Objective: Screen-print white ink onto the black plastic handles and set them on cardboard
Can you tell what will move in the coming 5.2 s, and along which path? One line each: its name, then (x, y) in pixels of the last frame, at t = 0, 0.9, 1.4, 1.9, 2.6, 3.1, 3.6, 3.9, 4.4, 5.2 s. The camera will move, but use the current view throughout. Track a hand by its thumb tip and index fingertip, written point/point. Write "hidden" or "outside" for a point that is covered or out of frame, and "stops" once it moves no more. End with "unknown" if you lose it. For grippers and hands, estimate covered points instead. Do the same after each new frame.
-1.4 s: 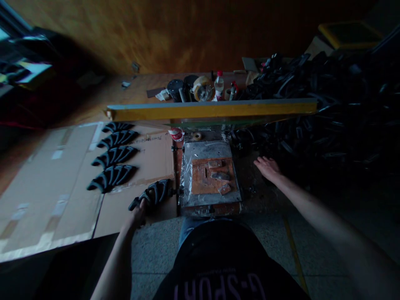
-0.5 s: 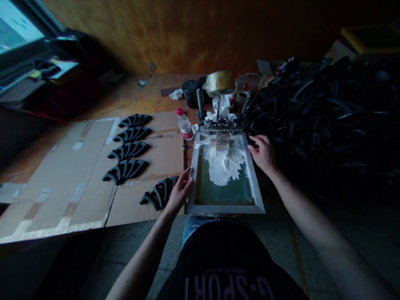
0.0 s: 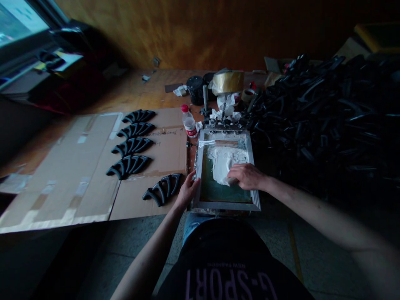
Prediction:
screen-printing frame: (225, 170) (263, 116) (223, 114) stops
bunch of black plastic handles: (164, 188) (164, 188) (164, 188) (164, 188) (156, 189) (155, 187) (148, 189) (149, 189) (126, 186) (130, 189)
black plastic handle: hidden (227, 171) (194, 186) (145, 195) (138, 199) (136, 198) (126, 197) (126, 195) (99, 190) (109, 193)
left hand: (199, 179)/(196, 172) (173, 122)/(190, 122) (188, 185)/(193, 188) (153, 195)/(153, 201) (176, 189)/(164, 185) (174, 192)/(166, 187) (166, 200)/(159, 192) (165, 200)/(158, 193) (138, 198)/(131, 191) (178, 186)/(174, 179)
right hand: (234, 177)/(230, 180) (242, 157)/(245, 158) (232, 181)/(227, 182) unknown

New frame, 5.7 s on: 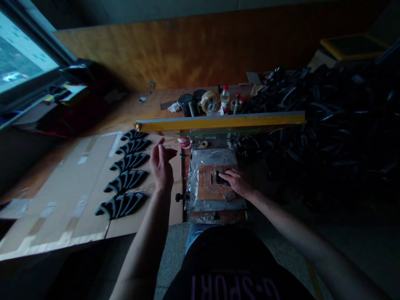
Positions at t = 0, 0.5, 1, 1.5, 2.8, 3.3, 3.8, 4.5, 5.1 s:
screen-printing frame: (220, 127) (220, 179) (220, 178) (221, 178) (219, 128) (219, 128) (218, 176) (218, 176) (234, 129)
ink-covered squeegee: hidden (216, 150) (219, 181) (210, 159) hidden (208, 116) (209, 152) (210, 166) (210, 116)
black plastic handle: (221, 178) hidden hidden hidden hidden hidden (165, 184) stops
black plastic handle: hidden hidden hidden hidden (269, 170) (214, 177) hidden hidden (217, 177)
left hand: (161, 147)/(167, 143) (186, 181)/(187, 176) (192, 187)/(189, 179) (191, 184)/(188, 176) unknown
right hand: (227, 178)/(220, 176) (247, 154)/(244, 152) (223, 181)/(218, 185) (214, 166)/(210, 159) (270, 180)/(267, 180) (220, 179)/(214, 178) (219, 159)/(218, 152) (215, 173)/(211, 169) (223, 177)/(226, 177)

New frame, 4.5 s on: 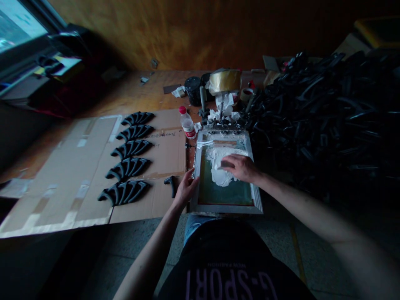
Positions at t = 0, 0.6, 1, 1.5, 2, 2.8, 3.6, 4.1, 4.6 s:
screen-printing frame: (226, 171) (254, 123) (254, 123) (254, 123) (230, 173) (225, 171) (261, 114) (222, 121) (222, 121)
ink-covered squeegee: (225, 163) (228, 105) (228, 105) (228, 105) (228, 105) (221, 178) hidden hidden hidden
black plastic handle: hidden (226, 172) (173, 182) (170, 190) (167, 188) stops
black plastic handle: hidden hidden hidden (234, 172) hidden hidden (226, 172) (166, 187) hidden
left hand: (199, 177)/(195, 169) (189, 145)/(198, 142) (185, 179)/(190, 186) (177, 168)/(176, 175) (185, 165)/(194, 163) (198, 179)/(195, 172) (174, 130)/(188, 128) (180, 186)/(185, 192) unknown
right hand: (224, 169)/(220, 163) (230, 172)/(234, 172) (261, 185)/(250, 183) (241, 174)/(235, 168) (257, 151)/(253, 149) (231, 177)/(225, 178) (236, 167)/(240, 166) (245, 169)/(244, 170) (278, 143)/(277, 139)

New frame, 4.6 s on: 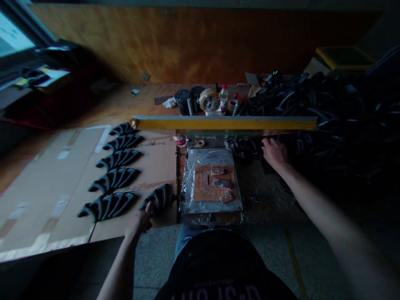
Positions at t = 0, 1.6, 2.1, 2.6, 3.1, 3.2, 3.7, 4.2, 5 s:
screen-printing frame: (224, 127) (220, 174) (214, 176) (214, 177) (233, 140) (237, 128) (226, 128) (226, 128) (235, 123)
ink-covered squeegee: hidden (210, 141) (208, 179) (212, 179) (209, 124) hidden hidden hidden hidden
black plastic handle: (265, 143) hidden hidden hidden (210, 179) (212, 178) (147, 203) (142, 209) (136, 214)
black plastic handle: hidden hidden hidden hidden hidden hidden hidden (251, 145) (215, 177)

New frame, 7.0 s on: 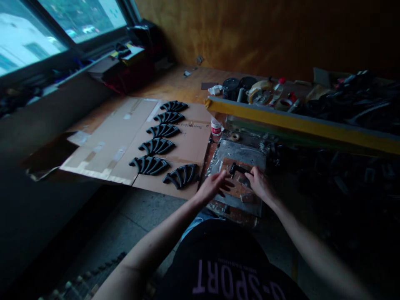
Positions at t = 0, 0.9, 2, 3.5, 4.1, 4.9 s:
black plastic handle: (194, 172) (193, 164) (186, 148) (181, 131) (190, 138) (177, 127)
black plastic handle: (188, 174) (187, 167) (182, 150) (182, 134) (190, 140) (181, 132)
black plastic handle: (181, 177) (181, 169) (177, 152) (183, 139) (191, 145) (187, 159)
black plastic handle: (171, 179) (173, 170) (163, 152) (172, 137) (184, 140) (184, 140)
black plastic handle: (238, 170) (167, 177) (160, 161) (166, 140) (178, 142) (178, 144)
left hand: (225, 166)/(231, 172) (173, 174)/(172, 184) (185, 167)/(181, 158) (189, 153)/(189, 145) (192, 154)/(193, 148) (183, 165)/(185, 167)
right hand: (243, 175)/(245, 176) (189, 170)/(192, 168) (187, 167)/(186, 156) (188, 153)/(193, 147) (190, 158)/(194, 154) (195, 153)/(198, 155)

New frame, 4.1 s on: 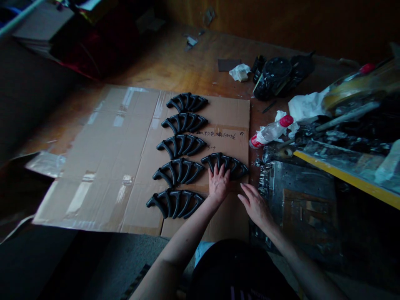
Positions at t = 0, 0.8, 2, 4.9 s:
black plastic handle: (225, 163) (229, 191) (229, 195) hidden
left hand: (233, 181)/(230, 170) (233, 207)/(232, 205) (210, 171)/(208, 171) unknown
right hand: (240, 194)/(239, 184) (240, 182)/(238, 180) (252, 192)/(248, 190) (391, 128)/(383, 124)

